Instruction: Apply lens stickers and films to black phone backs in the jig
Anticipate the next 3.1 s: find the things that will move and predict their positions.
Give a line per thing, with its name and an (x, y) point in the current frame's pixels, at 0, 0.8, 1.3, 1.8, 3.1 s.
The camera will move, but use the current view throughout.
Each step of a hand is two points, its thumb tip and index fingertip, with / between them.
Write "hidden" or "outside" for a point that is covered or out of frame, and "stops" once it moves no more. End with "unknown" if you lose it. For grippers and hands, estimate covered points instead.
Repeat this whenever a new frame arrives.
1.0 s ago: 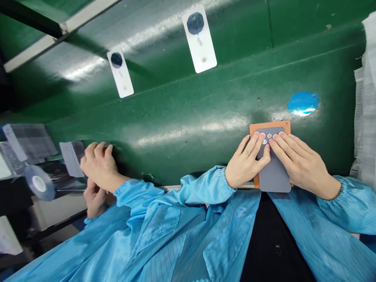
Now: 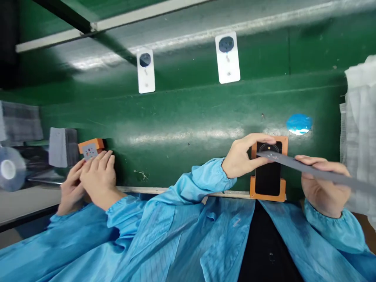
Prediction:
white phone back panel with grey inner side: (314, 170) (361, 131) (312, 49) stops
white phone back panel with grey inner side: (227, 57) (227, 57) (227, 57) hidden (285, 27)
left hand: (275, 160)/(275, 145) (289, 137)/(285, 137) (241, 85)/(233, 70) unknown
right hand: (309, 176)/(310, 155) (297, 141)/(302, 136) (272, 116)/(272, 111) outside outside

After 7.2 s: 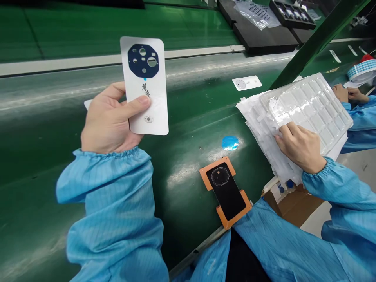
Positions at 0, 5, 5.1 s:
right hand: (279, 134)/(283, 138) (231, 184)/(215, 186) (230, 185)/(215, 187)

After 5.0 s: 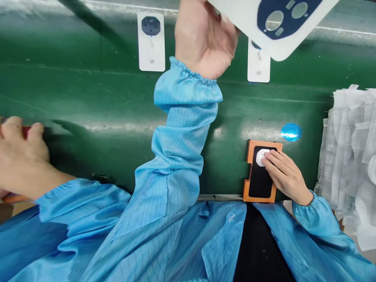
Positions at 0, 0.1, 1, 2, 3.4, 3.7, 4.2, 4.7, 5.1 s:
white phone back panel with grey inner side: hidden (287, 18) (291, 129) (292, 117) (260, 120) (276, 186) (269, 179) (265, 175) (265, 175)
round white lens sticker: (263, 157) (263, 158) (275, 161) (275, 161) (275, 161) hidden hidden hidden hidden
right hand: (269, 168)/(259, 161) (268, 169)/(258, 162) (290, 147)/(281, 142) (299, 124)/(300, 124) (304, 138)/(305, 148) (288, 184)/(282, 178) (280, 175)/(271, 169) (269, 172)/(264, 157) (273, 174)/(264, 159)

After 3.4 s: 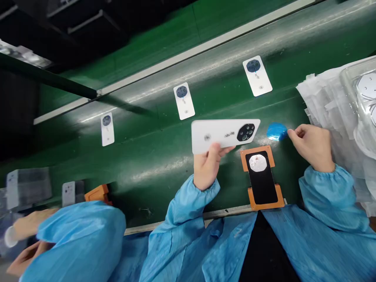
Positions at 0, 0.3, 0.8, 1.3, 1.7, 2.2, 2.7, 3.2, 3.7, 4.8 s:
white phone back panel with grey inner side: (226, 135) (266, 186) (266, 181) (264, 179) (264, 179) (264, 178) (263, 178) (263, 181) stops
white phone back panel with blue camera film: (257, 76) (257, 76) (257, 76) (257, 76) (257, 76) (257, 76) (257, 76) (265, 63) (270, 55) (223, 140)
white phone back panel with blue camera film: (184, 100) (184, 100) (184, 100) (184, 100) (184, 100) (184, 100) (184, 100) (184, 100) (184, 100) (217, 79)
left hand: (215, 142)/(220, 126) (257, 195)/(267, 185) (255, 184)/(260, 175) (253, 177)/(259, 172) (253, 178)/(258, 171) (253, 180)/(258, 171) (257, 178)/(258, 172) (255, 175)/(258, 170) (259, 176)/(258, 169) (258, 179)/(258, 168)
right hand: (291, 133)/(296, 141) (280, 182)/(267, 177) (277, 175)/(262, 172) (268, 175)/(257, 162) (273, 176)/(256, 164) (274, 176)/(256, 164) (267, 178)/(253, 162) unknown

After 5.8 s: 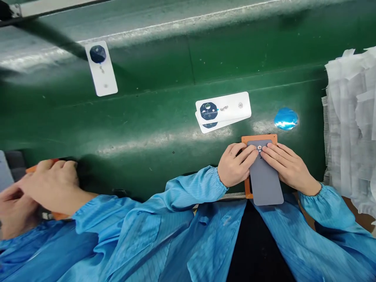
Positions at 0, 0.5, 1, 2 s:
left hand: (250, 159)/(259, 153) (258, 154)/(258, 137) (262, 156)/(259, 129) (252, 165)/(259, 157)

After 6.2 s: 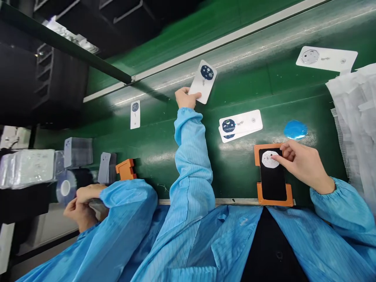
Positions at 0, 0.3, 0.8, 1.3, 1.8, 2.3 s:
white phone back panel with blue camera film: hidden (211, 83) (260, 113) (269, 124) (274, 121) (274, 123)
right hand: (272, 157)/(279, 153) (273, 165)/(267, 155) (286, 130)/(284, 119) (272, 139)/(272, 136) (281, 124)/(283, 123) (283, 124)/(284, 124)

